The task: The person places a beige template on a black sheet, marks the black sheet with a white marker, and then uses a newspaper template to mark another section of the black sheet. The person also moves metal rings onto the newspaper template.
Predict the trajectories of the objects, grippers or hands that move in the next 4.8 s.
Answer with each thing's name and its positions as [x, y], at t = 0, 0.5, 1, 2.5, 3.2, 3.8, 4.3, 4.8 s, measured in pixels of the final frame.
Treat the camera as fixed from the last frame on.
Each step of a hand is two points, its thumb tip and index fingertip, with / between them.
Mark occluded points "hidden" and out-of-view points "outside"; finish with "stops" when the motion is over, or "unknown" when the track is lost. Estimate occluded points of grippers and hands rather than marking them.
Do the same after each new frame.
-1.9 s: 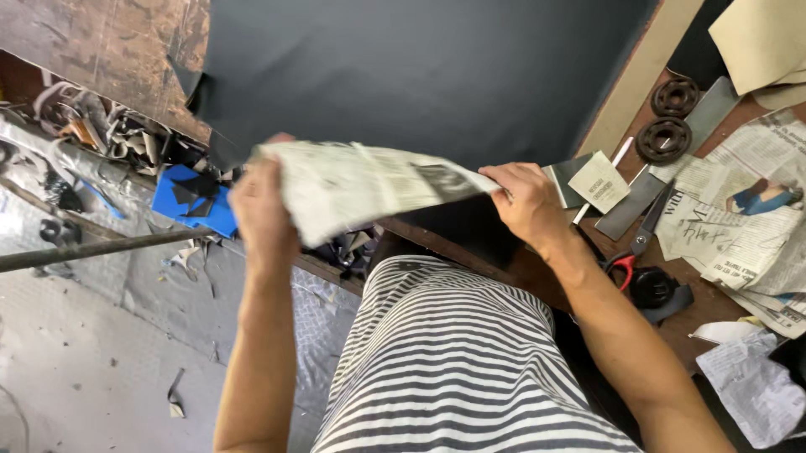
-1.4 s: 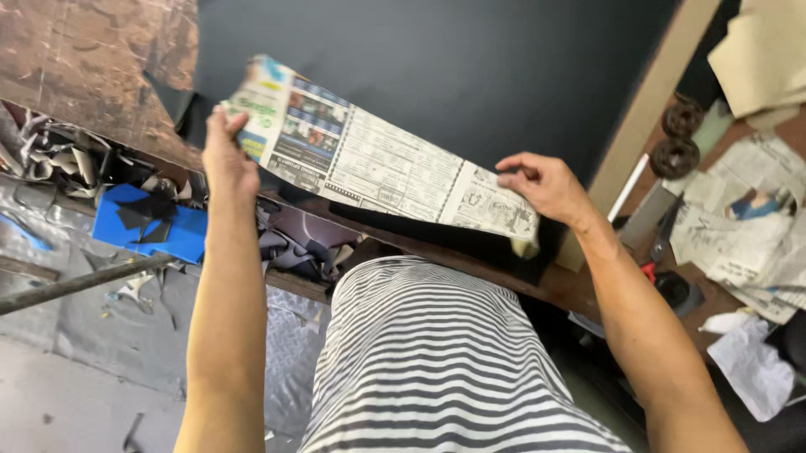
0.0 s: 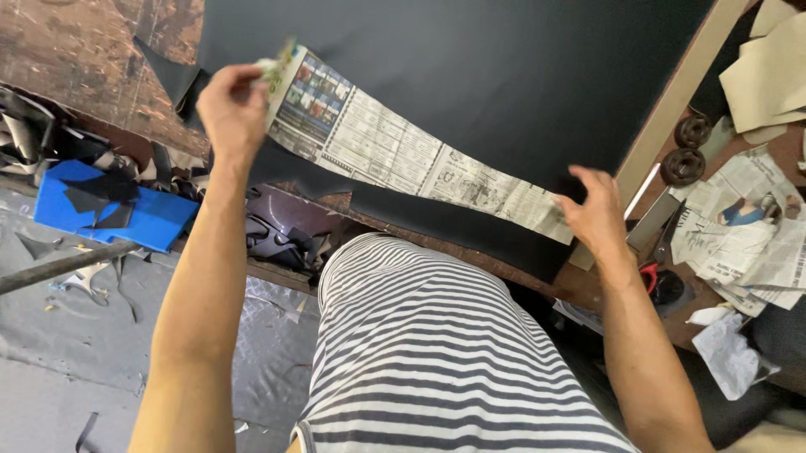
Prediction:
long curved newspaper template: [403, 154] [480, 172] [555, 135] [408, 140] [418, 145] [401, 138] [412, 139] [402, 145]
left hand: [267, 83]/[261, 70] [414, 164]/[461, 37] [401, 178]/[408, 157] [224, 78]/[204, 58] [271, 110]/[243, 81] [306, 110]/[276, 80] stops
right hand: [553, 197]/[572, 167] [515, 148]/[528, 129] [719, 139]/[731, 127] [536, 206]/[560, 189] [535, 211]/[563, 192] [527, 205]/[566, 192] [526, 207]/[577, 181] [524, 215]/[542, 212]

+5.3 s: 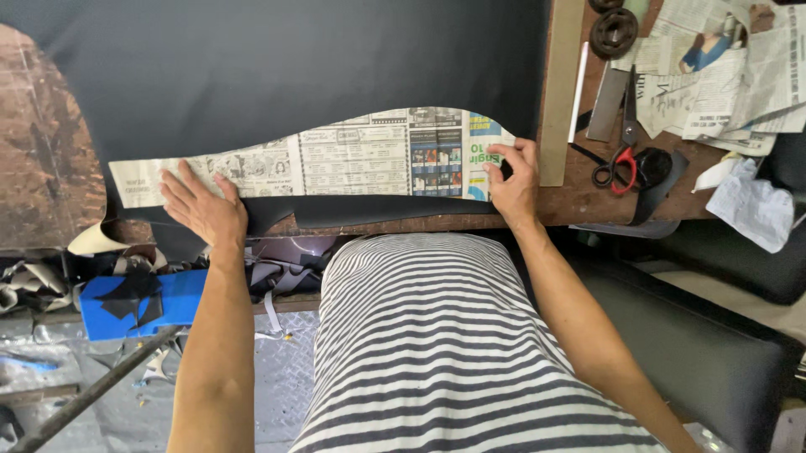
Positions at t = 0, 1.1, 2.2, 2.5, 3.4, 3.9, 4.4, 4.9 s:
long curved newspaper template: [325, 159] [336, 160] [349, 156] [351, 154] [356, 152] [362, 148] [367, 146] [385, 138]
left hand: [219, 176]/[178, 161] [237, 175]/[197, 162] [226, 169]/[187, 161] [218, 169]/[173, 164] [232, 169]/[185, 164] [234, 177]/[188, 172] [232, 169]/[187, 158] [200, 173]/[182, 121]
right hand: [487, 167]/[493, 146] [498, 170]/[532, 139] [507, 164]/[542, 132] [518, 162]/[555, 131] [530, 151]/[565, 117] [520, 144]/[558, 109] [522, 155]/[562, 117] [547, 169]/[583, 129]

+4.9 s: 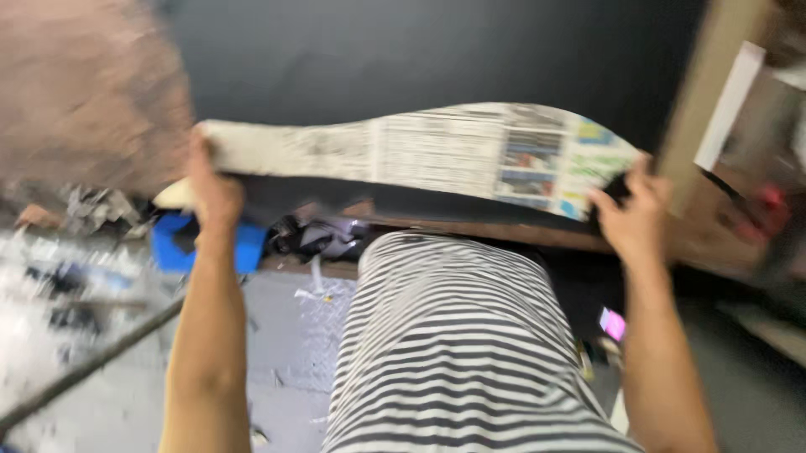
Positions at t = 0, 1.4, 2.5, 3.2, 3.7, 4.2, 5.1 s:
long curved newspaper template: [409, 151] [372, 151] [374, 157] [390, 178] [395, 180] [387, 183] [400, 157]
smaller dark metal ring: outside outside outside hidden hidden hidden [583, 167]
left hand: [218, 179]/[197, 127] [219, 149]/[169, 156] [520, 181]/[531, 147] [536, 197]/[586, 160] [529, 204]/[588, 167] [532, 200]/[594, 166] [557, 200]/[598, 111]
right hand: [590, 192]/[640, 151] [563, 165]/[615, 123] [553, 180]/[602, 133] [589, 194]/[612, 161] [678, 116]/[717, 86] [696, 38]/[702, 38] [590, 180]/[614, 141]

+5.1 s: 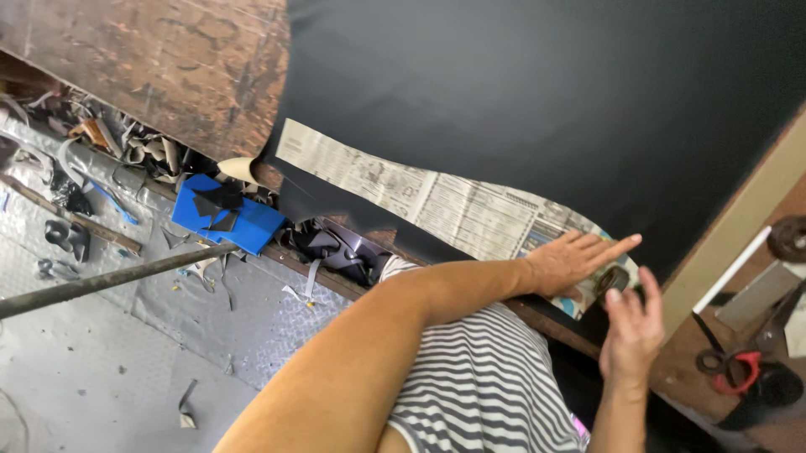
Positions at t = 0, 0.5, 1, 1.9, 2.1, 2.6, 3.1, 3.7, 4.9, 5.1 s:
long curved newspaper template: [453, 209] [462, 218] [425, 213] [383, 234] [399, 225] [382, 209] [398, 205] [408, 205] [477, 197] [483, 202]
smaller dark metal ring: [612, 279] [591, 295] [586, 264] [625, 272] [635, 275] stops
left hand: [575, 300]/[637, 240] [557, 324]/[635, 266] [356, 196]/[354, 170] [221, 187]/[215, 175] [211, 176]/[209, 164] [267, 165]/[245, 139] [285, 165]/[263, 137] [285, 164]/[263, 138] [292, 163]/[268, 140] [291, 168]/[269, 144]
right hand: [611, 294]/[642, 270] [569, 291]/[609, 271] [567, 271]/[609, 249] [319, 225]/[330, 193] [331, 215]/[343, 183] [326, 212]/[340, 180] [310, 212]/[324, 180] [309, 213]/[319, 179] [509, 281]/[547, 270] [574, 302]/[615, 295]

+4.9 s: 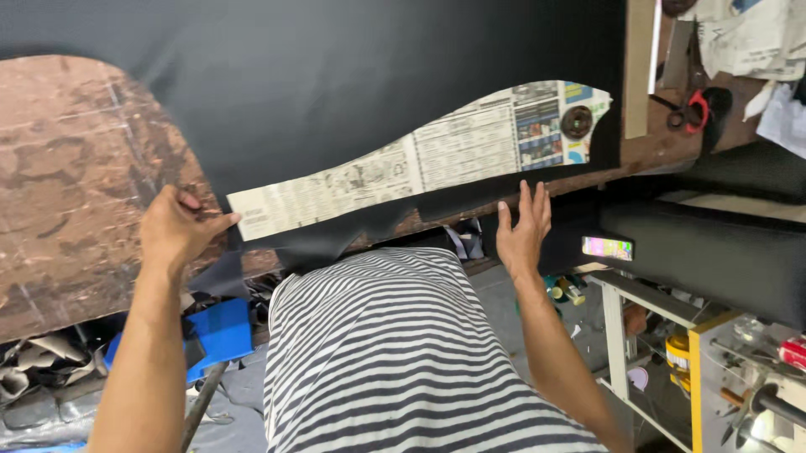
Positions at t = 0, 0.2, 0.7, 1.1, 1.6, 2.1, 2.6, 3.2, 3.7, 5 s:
long curved newspaper template: [435, 155] [433, 158] [416, 187] [405, 202] [400, 214] [375, 226] [356, 237] [359, 233] [369, 232] [361, 237]
larger dark metal ring: [678, 5] [678, 5] [678, 5] [652, 29] [473, 182] [347, 234] [347, 238] [347, 238] [343, 233] [263, 259]
left hand: [235, 220]/[190, 210] [236, 225]/[191, 215] [216, 240]/[180, 234] [207, 264]/[163, 260] [224, 261]/[185, 252] [215, 265]/[175, 259] [214, 267]/[173, 259] [268, 285]/[249, 265] [259, 276]/[237, 258] [228, 286]/[213, 262]
right hand: [500, 206]/[523, 181] [549, 194]/[572, 171] [658, 66]/[682, 36] [634, 32]/[647, 10] [481, 190]/[481, 148] [369, 240]/[351, 207] [283, 286]/[255, 265] [293, 279]/[277, 260] [342, 259]/[320, 225] [281, 276]/[243, 248]

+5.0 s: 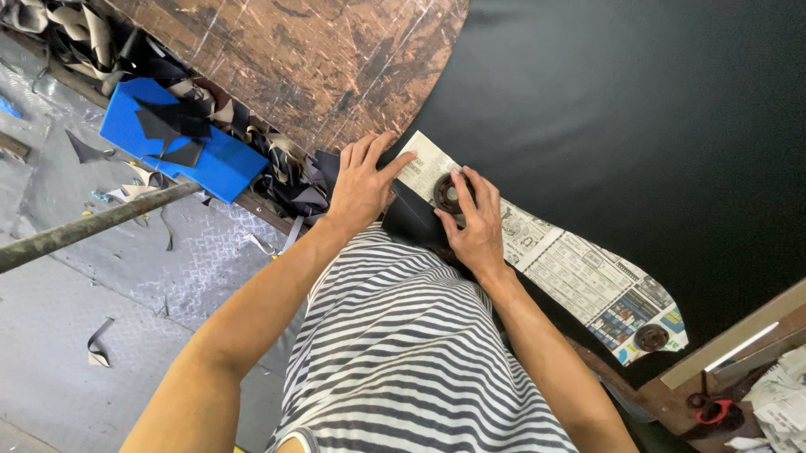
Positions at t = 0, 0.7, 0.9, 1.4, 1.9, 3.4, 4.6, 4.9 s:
long curved newspaper template: [548, 255] [571, 268] [562, 264] [528, 249] [566, 272] [551, 258] [552, 255] [560, 254]
larger dark metal ring: [453, 193] [445, 168] stops
white marker pencil: [742, 347] [742, 347] [742, 347] [742, 347] [742, 347] [704, 359] [699, 330] [735, 358]
steel ruler: [762, 356] [762, 356] [762, 356] [762, 356] [762, 356] [738, 354] [774, 333] [786, 349]
left hand: [391, 179]/[411, 154] [450, 216]/[468, 199] [504, 262]/[527, 249] [583, 312]/[599, 292] [609, 349]/[638, 319] [521, 263]/[533, 238] [531, 275]/[532, 242] [546, 278]/[545, 243]
right hand: [436, 214]/[452, 171] [549, 262]/[578, 240] [615, 326]/[647, 319] [623, 352]/[644, 343] [621, 352]/[652, 342] [676, 364]/[692, 365] [724, 330]/[738, 345] [756, 347]/[759, 354]

